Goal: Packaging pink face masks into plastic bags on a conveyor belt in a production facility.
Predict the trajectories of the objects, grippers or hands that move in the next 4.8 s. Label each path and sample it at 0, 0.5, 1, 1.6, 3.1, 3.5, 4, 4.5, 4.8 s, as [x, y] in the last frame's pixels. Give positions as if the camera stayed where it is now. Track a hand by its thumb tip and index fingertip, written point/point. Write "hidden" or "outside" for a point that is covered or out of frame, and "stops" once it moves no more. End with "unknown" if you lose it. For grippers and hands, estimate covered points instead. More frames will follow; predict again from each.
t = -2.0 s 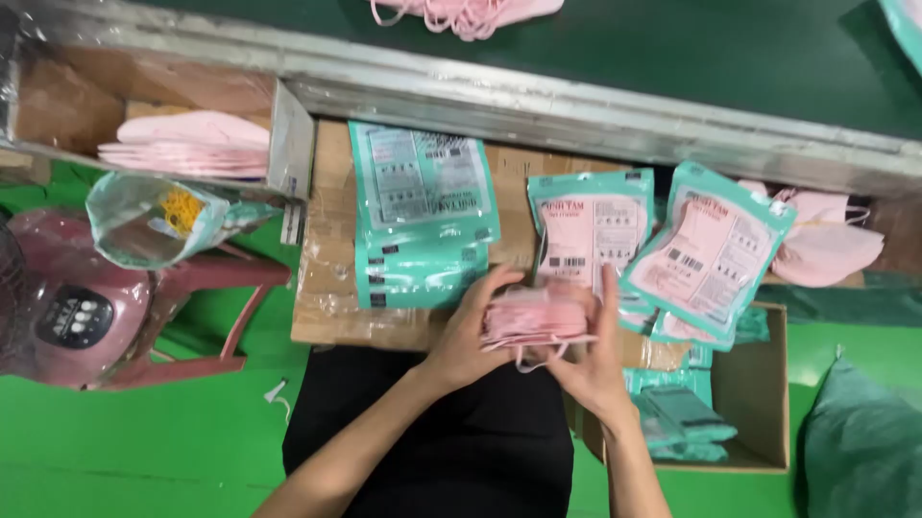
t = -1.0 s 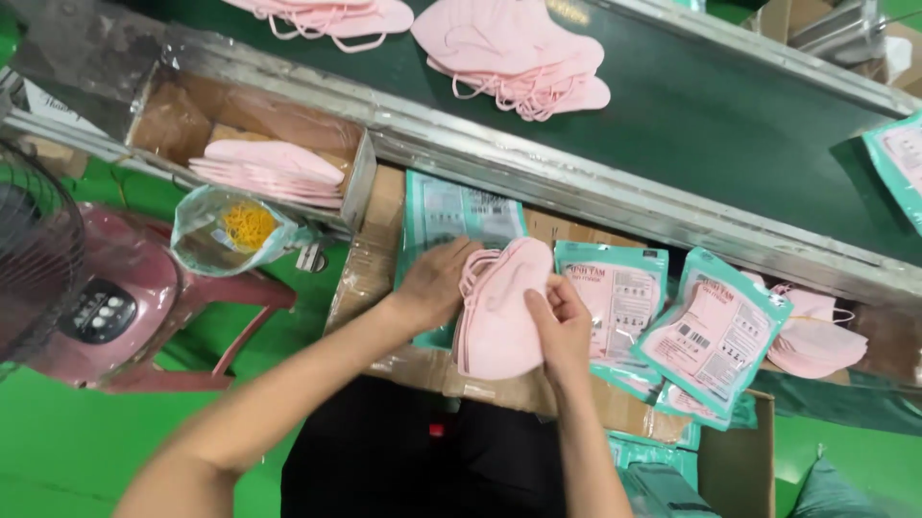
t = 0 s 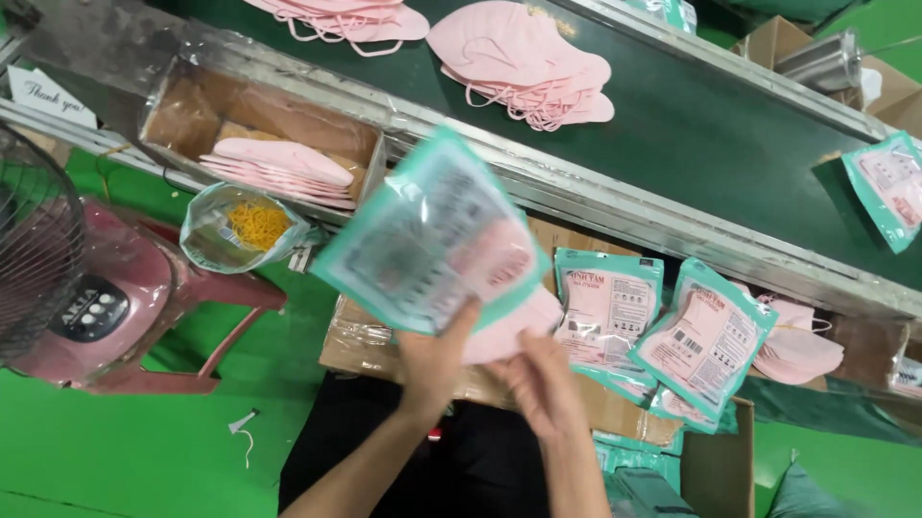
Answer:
stack of pink face masks: [501, 295] [524, 323] [556, 374] hidden [557, 371] [554, 367] [560, 357] [731, 240] [864, 181]
teal plastic mask bag: [432, 237] [511, 321] [538, 361] [524, 351] [550, 360] [549, 359] [559, 347] [731, 240] [864, 183]
stack of pink face masks: [340, 17] [340, 17] [340, 17] [340, 17] [340, 17] [340, 17] [340, 17] [340, 17] [554, 66]
left hand: [480, 309]/[470, 285] [545, 396]/[555, 353] [478, 333]/[472, 328] [503, 353]/[506, 332] [510, 369]/[506, 355] [520, 375]/[513, 362] [519, 386]/[512, 344] [583, 169]/[574, 92] [579, 92]/[603, 75]
right hand: [531, 330]/[526, 313] [543, 367]/[563, 339] [607, 345]/[606, 338] [547, 377]/[558, 366] [577, 366]/[577, 350] [556, 379]/[559, 375] [556, 389]/[564, 337] [722, 294]/[705, 275] [634, 317]/[650, 283]

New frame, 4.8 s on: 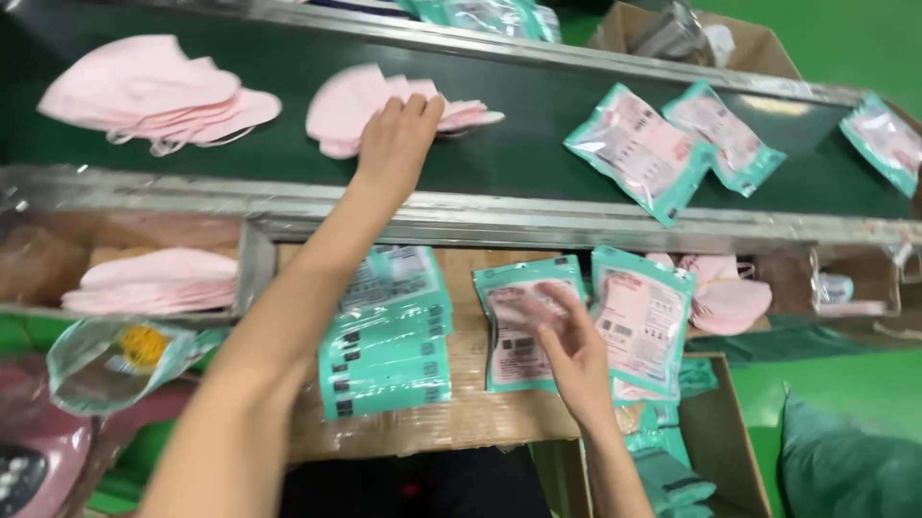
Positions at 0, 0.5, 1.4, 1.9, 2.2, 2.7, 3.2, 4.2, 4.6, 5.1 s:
stack of pink face masks: [389, 115] [492, 390] [442, 359] [457, 391] [459, 408] [478, 333] [475, 360] [467, 455] [461, 455] hidden
teal plastic mask bag: [389, 288] [389, 288] [383, 300] [434, 303] [425, 301] [437, 303] [496, 398] [472, 444] [471, 440] [462, 481]
left hand: [420, 132]/[435, 110] [485, 444]/[438, 340] [387, 323]/[391, 317] [417, 386]/[419, 359] [408, 387]/[374, 342] [453, 390]/[454, 377] [474, 410]/[470, 380] [424, 410]/[431, 391] [432, 413]/[428, 404] [438, 443]/[438, 429]
right hand: [539, 328]/[546, 287] [504, 424]/[530, 357] [467, 340]/[473, 313] [458, 366]/[472, 347] [479, 371]/[494, 337] [493, 393]/[481, 385] [504, 411]/[520, 388] [533, 403]/[532, 393] [511, 421]/[513, 417] [486, 449]/[494, 441]

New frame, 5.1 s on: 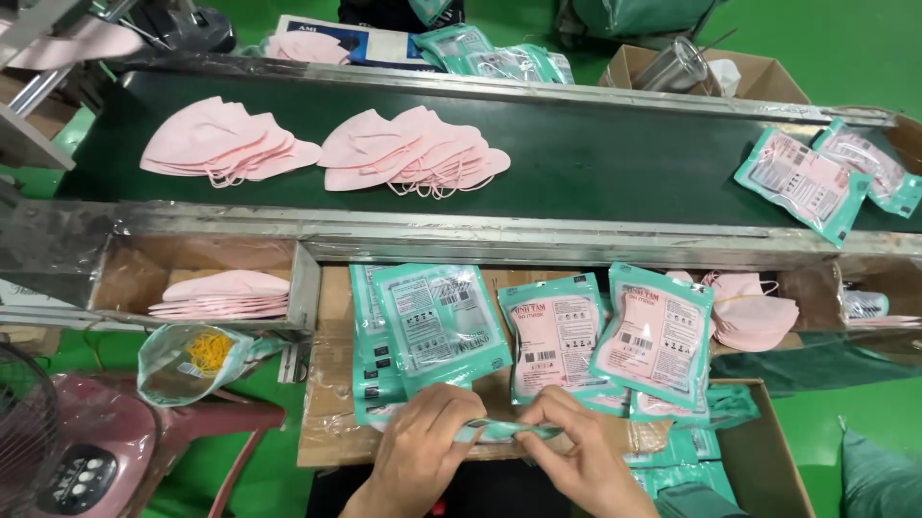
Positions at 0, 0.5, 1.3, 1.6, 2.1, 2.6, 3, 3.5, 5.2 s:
stack of pink face masks: hidden hidden [462, 464] [455, 459] [444, 445] [744, 162] stops
teal plastic mask bag: [497, 430] [502, 446] [497, 440] [494, 436] [474, 425] [791, 168] stops
stack of pink face masks: [228, 144] [228, 144] [228, 144] [228, 144] [228, 144] [410, 153] [591, 373] [511, 381] [496, 378]
left hand: [473, 429]/[472, 414] [496, 445]/[487, 436] [484, 438]/[477, 440] [445, 411]/[445, 413] [413, 373]/[415, 371] [445, 193]/[427, 125] [535, 365]/[568, 338] [504, 411]/[475, 339] unknown
right hand: [519, 440]/[526, 432] [512, 446]/[514, 438] [512, 446]/[522, 439] [523, 435]/[530, 427] [556, 416]/[549, 406] [633, 309]/[614, 296] [577, 370]/[587, 329] unknown

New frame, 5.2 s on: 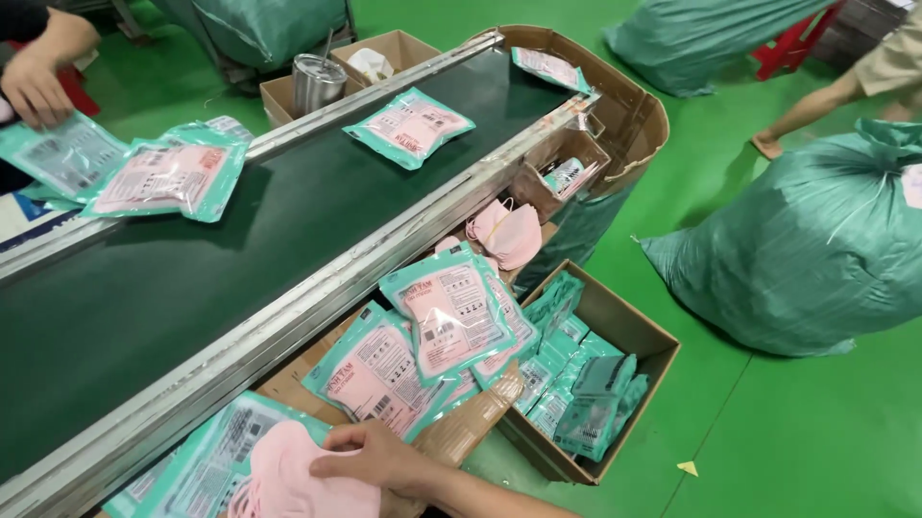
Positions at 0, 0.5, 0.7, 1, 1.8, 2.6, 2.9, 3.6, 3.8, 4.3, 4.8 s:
stack of pink face masks: [305, 478] [300, 495] [271, 499] [253, 491] outside outside outside outside outside outside outside
teal plastic mask bag: hidden [196, 462] [181, 499] [248, 494] outside outside outside outside outside outside outside
right hand: [319, 472]/[325, 453] [307, 484]/[324, 461] [298, 484]/[313, 447] [318, 504]/[307, 491] [376, 434]/[372, 435] outside/[346, 513] outside outside outside [352, 478]/[343, 469] [350, 463]/[358, 458]

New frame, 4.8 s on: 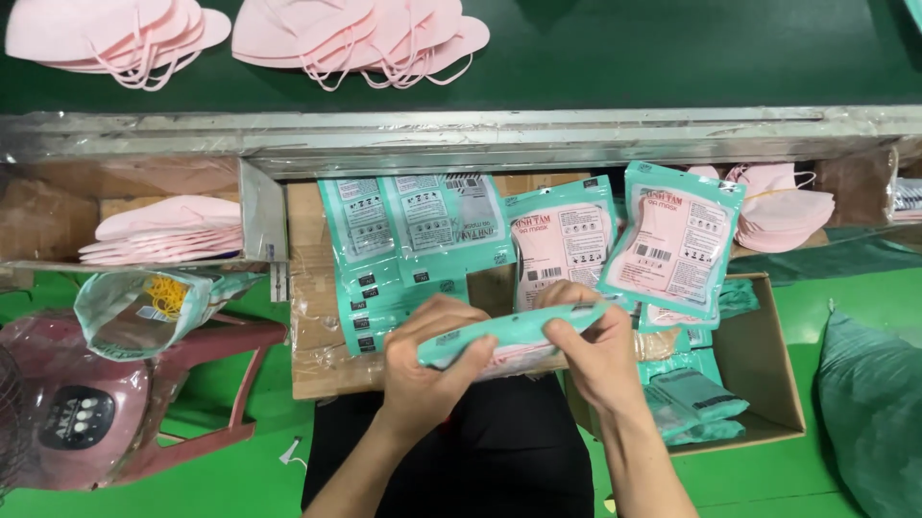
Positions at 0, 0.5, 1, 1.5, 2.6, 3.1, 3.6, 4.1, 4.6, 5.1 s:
stack of pink face masks: [516, 357] [875, 97] stops
teal plastic mask bag: [511, 341] [873, 103] stops
stack of pink face masks: [360, 36] [356, 8] [551, 339] [504, 322] [493, 317] [497, 325] [491, 254] [459, 373] [406, 433] [407, 473]
teal plastic mask bag: [447, 224] [447, 224] [447, 224] [447, 224] [472, 225] [465, 245] [493, 245] [486, 350] [448, 391] [452, 416]
left hand: [491, 339]/[490, 330] [412, 59]/outside [511, 364]/[520, 300] [508, 351]/[472, 277] [470, 274]/[472, 254] [481, 309]/[478, 293] [547, 402]/[542, 364] [435, 362]/[431, 348] [382, 376]/[387, 362] [407, 405]/[404, 391]
right hand: [560, 312]/[565, 314] [689, 200]/[668, 188] [530, 348]/[543, 298] [505, 363]/[549, 277] [523, 285]/[532, 277] [526, 285]/[547, 256] [533, 301]/[525, 298] [546, 339]/[561, 310] [541, 350]/[541, 346] [509, 380]/[520, 379]

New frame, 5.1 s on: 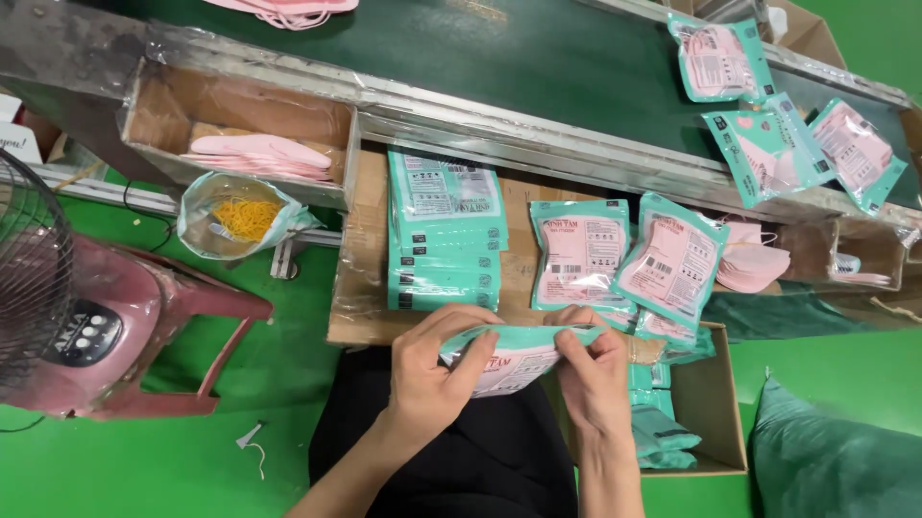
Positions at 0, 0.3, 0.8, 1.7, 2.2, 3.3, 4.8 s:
stack of pink face masks: [511, 368] [513, 373] [525, 342] hidden hidden [509, 292] [746, 89]
teal plastic mask bag: [516, 357] [517, 360] [528, 330] [521, 318] [516, 334] [512, 284] [743, 93]
stack of pink face masks: hidden hidden hidden hidden hidden [497, 32] [564, 305]
left hand: [489, 334]/[488, 322] [503, 353]/[496, 340] [505, 329]/[502, 324] [527, 315]/[522, 303] [514, 328]/[524, 314] [488, 238]/[484, 231] [544, 345]/[524, 283]
right hand: [560, 337]/[565, 341] [552, 350]/[558, 342] [551, 328]/[565, 330] [550, 329]/[553, 312] [540, 332]/[544, 319] [573, 282]/[568, 285] [563, 334]/[577, 292]

